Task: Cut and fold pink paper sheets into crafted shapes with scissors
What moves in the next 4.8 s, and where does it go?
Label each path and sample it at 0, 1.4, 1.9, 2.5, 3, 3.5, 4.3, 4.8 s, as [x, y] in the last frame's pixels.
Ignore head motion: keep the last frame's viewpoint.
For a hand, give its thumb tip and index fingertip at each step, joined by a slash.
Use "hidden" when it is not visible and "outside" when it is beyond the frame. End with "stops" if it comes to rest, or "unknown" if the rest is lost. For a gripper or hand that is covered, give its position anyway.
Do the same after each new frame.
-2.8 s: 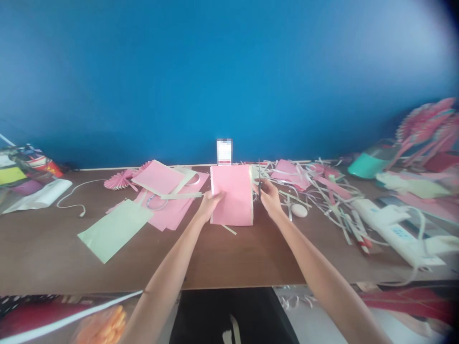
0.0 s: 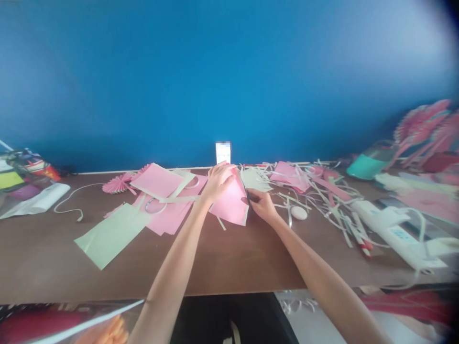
pink paper sheet with green edges: [229, 201] [228, 200] [228, 202] [229, 202] [228, 203] [232, 190] [217, 173] [220, 194]
black-handled scissors: [248, 196] [246, 196] [247, 196] [248, 196] [247, 196] [256, 191] [250, 198] hidden
left hand: [236, 177]/[237, 167] [234, 175]/[235, 176] [235, 175]/[235, 177] [234, 175]/[235, 178] [236, 179]/[235, 182] [227, 167]/[227, 170] [212, 149]/[213, 152] [221, 158]/[222, 161]
right hand: [243, 199]/[242, 192] [242, 199]/[241, 192] [243, 199]/[241, 193] [245, 198]/[242, 193] [245, 199]/[242, 192] [249, 192]/[256, 182] [261, 198]/[252, 197] [244, 194]/[242, 193]

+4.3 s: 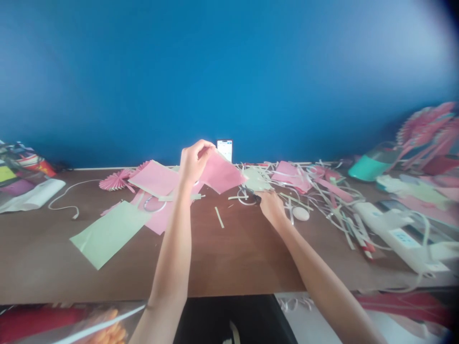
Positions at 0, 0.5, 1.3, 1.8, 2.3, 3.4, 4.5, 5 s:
pink paper sheet with green edges: [220, 172] [223, 193] [223, 198] [237, 197] [237, 198] [227, 217] [228, 198] [228, 202]
black-handled scissors: [252, 198] hidden hidden hidden hidden hidden hidden [268, 188]
left hand: [215, 147]/[217, 150] [225, 156]/[226, 160] [217, 162]/[227, 158] [243, 170]/[249, 166] [252, 187]/[249, 190] [240, 194]/[241, 194] [229, 171]/[227, 175] unknown
right hand: [263, 198]/[254, 197] [247, 193]/[244, 193] [248, 193]/[245, 195] [252, 190]/[249, 193] [255, 191]/[252, 192] [247, 194]/[246, 197] [260, 182]/[248, 186] [235, 203]/[223, 203]

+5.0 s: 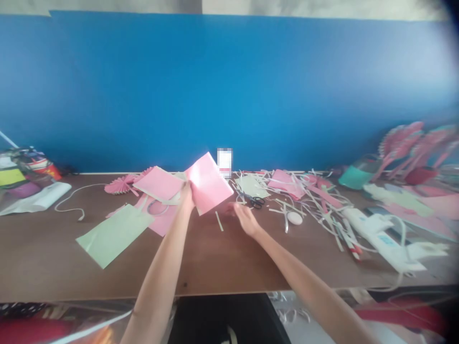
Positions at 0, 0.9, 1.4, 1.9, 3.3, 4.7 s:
pink paper sheet with green edges: [229, 205] [228, 211] [228, 214] [227, 221] [218, 238] [222, 244]
long pale green paper strip: [171, 203] [171, 203] [171, 203] [171, 203] [192, 183] [245, 205]
right hand: [235, 206]/[224, 207] [250, 196]/[246, 190] [243, 200]/[244, 191] [242, 203]/[246, 189] [234, 213]/[232, 201] [250, 195]/[252, 201]

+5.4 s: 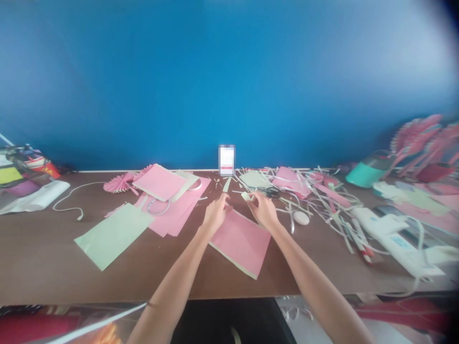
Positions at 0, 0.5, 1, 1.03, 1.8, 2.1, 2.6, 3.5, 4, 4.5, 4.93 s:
pink paper sheet with green edges: [241, 241] [243, 240] [248, 238] [248, 238] [250, 246] [249, 248] [248, 247] [248, 247] [244, 226] [242, 213] [241, 243]
long pale green paper strip: [246, 197] hidden hidden hidden [286, 237] stops
left hand: [230, 206]/[231, 200] [233, 202]/[228, 209] [235, 203]/[237, 208] [235, 204]/[237, 209] [236, 210]/[237, 215] [235, 210]/[236, 215] [235, 210]/[234, 215] [236, 207]/[238, 212] [224, 201]/[226, 205] [216, 196]/[220, 199] [230, 200]/[234, 205]
right hand: [249, 201]/[249, 198] [247, 202]/[242, 197] [243, 205]/[238, 205] [243, 204]/[238, 205] [240, 207]/[235, 199] [241, 207]/[235, 198] [242, 207]/[237, 198] [240, 206]/[237, 196] [247, 205]/[244, 193] [263, 197]/[263, 190] [250, 204]/[244, 203]

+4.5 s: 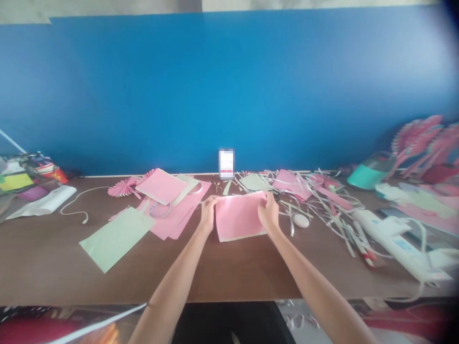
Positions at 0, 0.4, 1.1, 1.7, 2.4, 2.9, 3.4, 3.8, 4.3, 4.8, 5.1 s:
pink paper sheet with green edges: [241, 216] [240, 246] [234, 249] [237, 238] [250, 201] [259, 203] stops
left hand: [216, 200]/[220, 203] [229, 203]/[234, 209] [235, 208]/[234, 212] [227, 202]/[227, 207] [230, 203]/[229, 206] [238, 207]/[239, 213] [236, 211]/[239, 216] stops
right hand: [262, 200]/[262, 193] [249, 207]/[243, 207] [242, 208]/[239, 204] [240, 209]/[237, 203] [243, 215]/[233, 204] [243, 207]/[239, 206] [240, 209]/[237, 201] stops

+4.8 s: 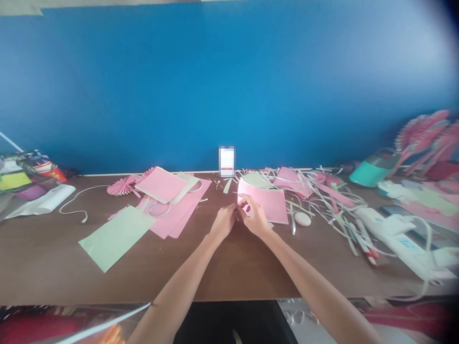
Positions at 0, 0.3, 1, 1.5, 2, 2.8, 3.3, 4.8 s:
pink paper sheet with green edges: [263, 203] [263, 203] [264, 202] [263, 206] [257, 203] [206, 189] hidden [225, 210]
left hand: [236, 212]/[240, 215] [237, 211]/[240, 215] [238, 212]/[243, 215] [237, 205]/[240, 212] [228, 201]/[231, 206] [184, 189]/[185, 191] unknown
right hand: [242, 208]/[238, 196] [242, 208]/[238, 196] [242, 209]/[237, 196] [242, 210]/[236, 198] [244, 208]/[240, 195] [282, 194]/[281, 189] [263, 198]/[258, 192] [251, 205]/[253, 207]

